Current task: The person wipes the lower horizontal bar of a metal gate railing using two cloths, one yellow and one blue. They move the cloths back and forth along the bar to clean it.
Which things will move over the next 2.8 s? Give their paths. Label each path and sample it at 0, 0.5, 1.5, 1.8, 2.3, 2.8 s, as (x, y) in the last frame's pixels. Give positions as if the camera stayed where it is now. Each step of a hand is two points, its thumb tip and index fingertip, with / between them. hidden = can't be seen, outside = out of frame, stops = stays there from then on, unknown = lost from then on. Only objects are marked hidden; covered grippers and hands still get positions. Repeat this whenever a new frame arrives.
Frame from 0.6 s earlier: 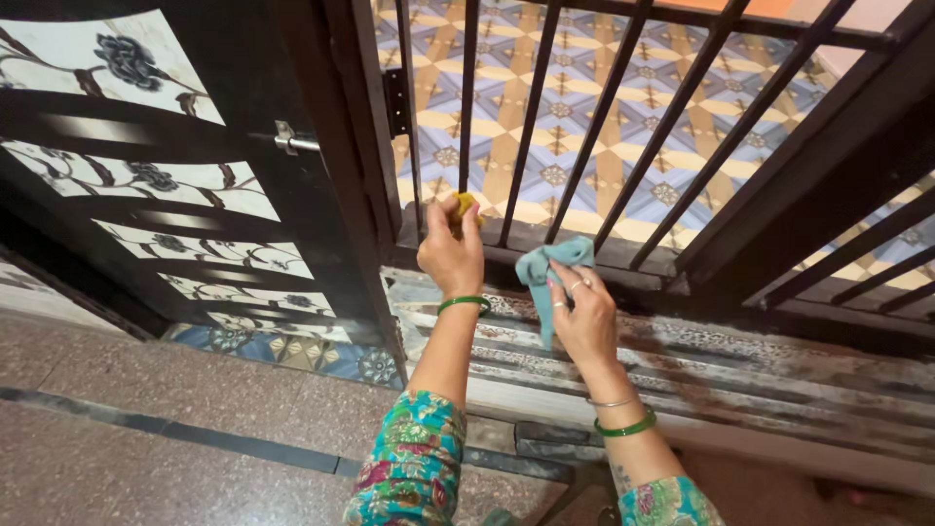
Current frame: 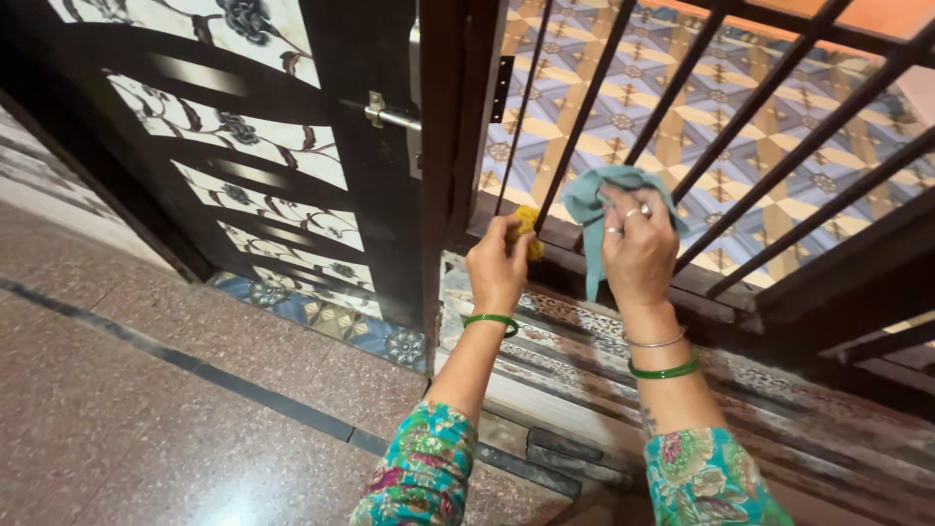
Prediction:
yellow cloth: (526, 229) (513, 159) (498, 223) (486, 229) (528, 229) (546, 225)
light blue cloth: (611, 202) (597, 248) (596, 256) (655, 225) (610, 237) (684, 216)
left hand: (530, 231)/(515, 221) (515, 160)/(498, 134) (530, 232)/(532, 198) (521, 238)/(527, 213) (549, 245)/(555, 219) (555, 241)/(562, 220)
right hand: (610, 209)/(606, 186) (580, 264)/(576, 250) (575, 269)/(570, 250) (653, 252)/(652, 228) (599, 267)/(592, 242) (661, 243)/(660, 219)

